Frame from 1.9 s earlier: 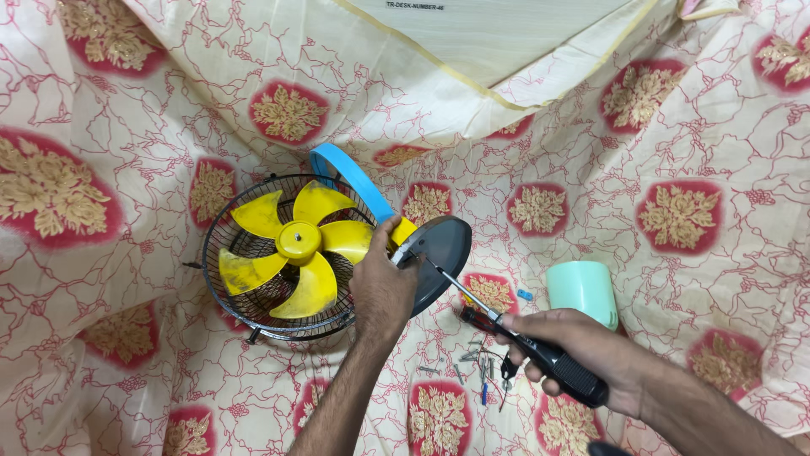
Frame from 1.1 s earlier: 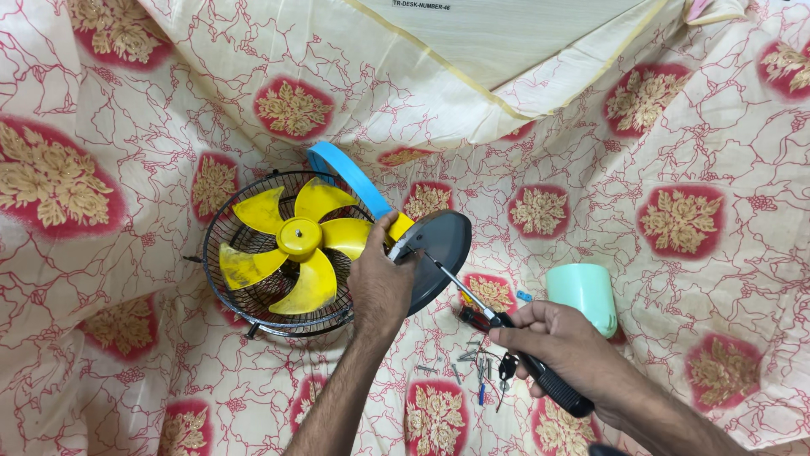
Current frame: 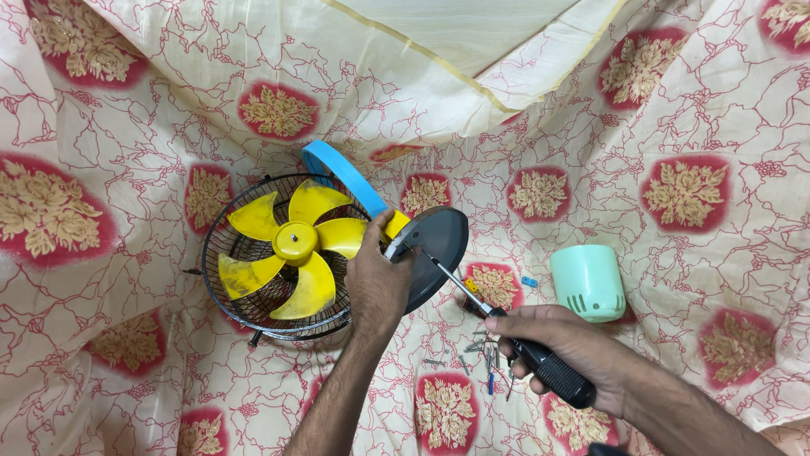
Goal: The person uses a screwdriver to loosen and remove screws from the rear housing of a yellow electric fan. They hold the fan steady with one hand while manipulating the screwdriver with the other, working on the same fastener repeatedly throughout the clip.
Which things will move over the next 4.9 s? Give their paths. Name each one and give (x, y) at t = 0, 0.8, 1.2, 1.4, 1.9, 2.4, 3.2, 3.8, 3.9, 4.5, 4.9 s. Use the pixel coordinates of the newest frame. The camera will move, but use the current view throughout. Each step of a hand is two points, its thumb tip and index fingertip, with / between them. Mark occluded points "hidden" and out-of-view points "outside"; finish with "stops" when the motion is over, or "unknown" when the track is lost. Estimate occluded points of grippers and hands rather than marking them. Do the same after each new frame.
left hand: (419, 248)/(389, 212) (416, 248)/(388, 212) (417, 248)/(387, 212) (417, 249)/(387, 213) (417, 257)/(387, 211) (412, 256)/(385, 210) (414, 254)/(384, 210) (416, 260)/(389, 213) (417, 259)/(389, 213) (422, 265)/(399, 223) (425, 270)/(403, 232)
right hand: (496, 317)/(502, 335) (492, 312)/(504, 335) (496, 313)/(501, 337) (496, 312)/(496, 343) (490, 318)/(501, 338) (490, 317)/(496, 337) (500, 305)/(492, 339) (502, 318)/(492, 347) (496, 327)/(497, 341) (502, 332)/(512, 340) (511, 329)/(510, 350)

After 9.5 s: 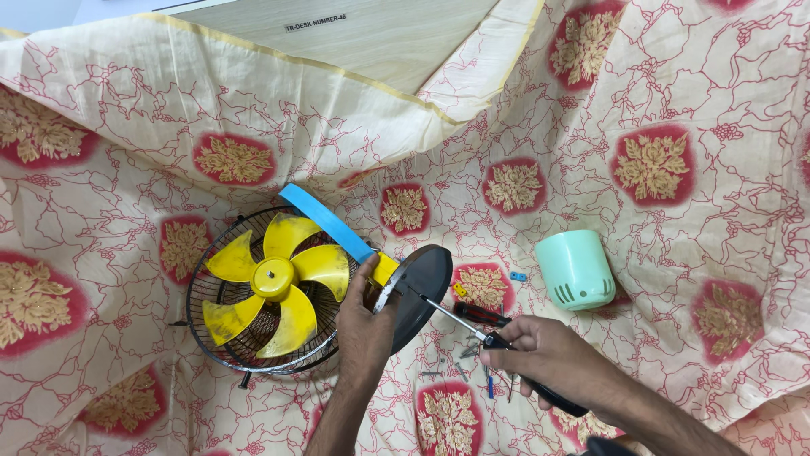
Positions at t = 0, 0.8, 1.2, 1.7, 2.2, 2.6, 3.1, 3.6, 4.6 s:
right hand: (489, 352)/(500, 358) (492, 330)/(495, 364) (495, 325)/(492, 359) (487, 336)/(493, 354) (485, 331)/(488, 363) (486, 326)/(491, 359) (485, 335)/(491, 357) stops

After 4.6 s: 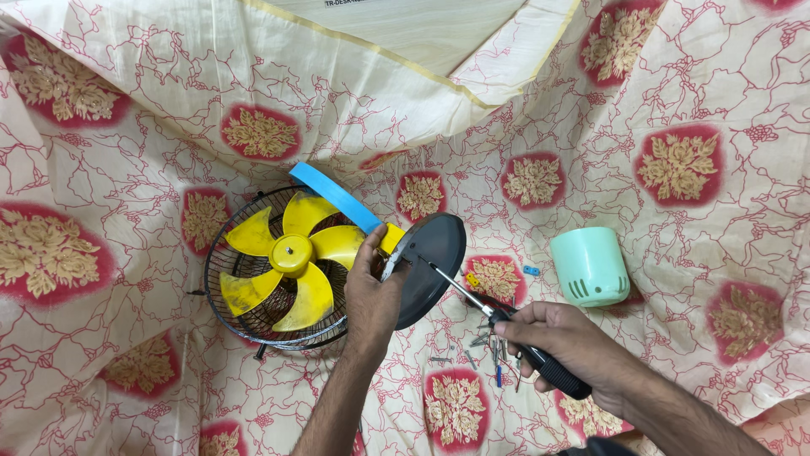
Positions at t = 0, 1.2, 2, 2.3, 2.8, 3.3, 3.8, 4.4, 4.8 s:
black-handled screwdriver: (508, 327) (510, 332) (512, 332) (507, 332) (508, 335) (510, 340) (512, 340) (516, 340) (513, 347)
left hand: (408, 263)/(381, 227) (408, 267)/(384, 230) (411, 267)/(389, 231) (411, 267)/(387, 231) (410, 267)/(386, 232) (413, 272)/(388, 235) (424, 285)/(392, 237) (420, 277)/(391, 237) (426, 284)/(394, 239)
right hand: (497, 321)/(504, 337) (509, 314)/(500, 349) (498, 325)/(510, 341) (502, 321)/(511, 349) (500, 317)/(502, 349) (504, 331)/(504, 355) (504, 330)/(508, 359) (502, 328)/(514, 354) (500, 330)/(504, 359)

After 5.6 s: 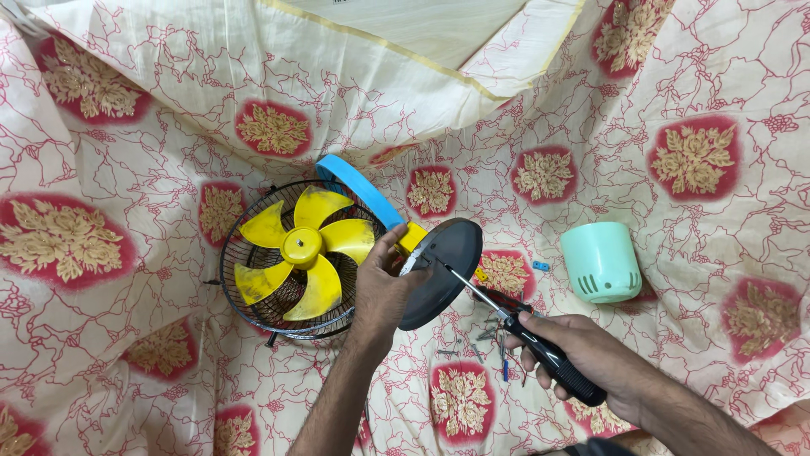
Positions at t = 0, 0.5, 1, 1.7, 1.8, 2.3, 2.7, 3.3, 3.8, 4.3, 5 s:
black-handled screwdriver: (524, 332) (527, 328) (524, 325) (524, 320) (524, 320) (524, 318) (524, 303) (525, 317) stops
left hand: (429, 277)/(403, 227) (431, 273)/(406, 225) (437, 265)/(409, 223) (441, 260)/(412, 217) (442, 259)/(412, 217) (443, 258)/(413, 216) (441, 262)/(414, 216) (436, 266)/(409, 217) stops
right hand: (519, 314)/(520, 350) (527, 314)/(529, 347) (516, 320)/(526, 349) (517, 314)/(527, 349) (517, 314)/(528, 350) (514, 311)/(527, 341) (517, 321)/(539, 309) (516, 310)/(521, 332) (512, 300)/(513, 331) (515, 297)/(508, 337) (505, 310)/(515, 325)

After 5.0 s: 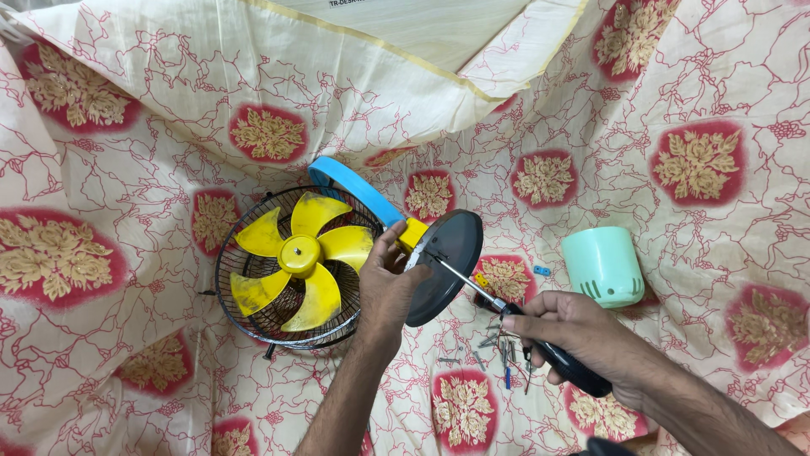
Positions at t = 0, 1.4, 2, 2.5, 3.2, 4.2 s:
right hand: (506, 315)/(516, 330) (505, 308)/(510, 340) (503, 304)/(503, 336) (501, 316)/(507, 341) (509, 305)/(503, 345) (502, 315)/(508, 341)

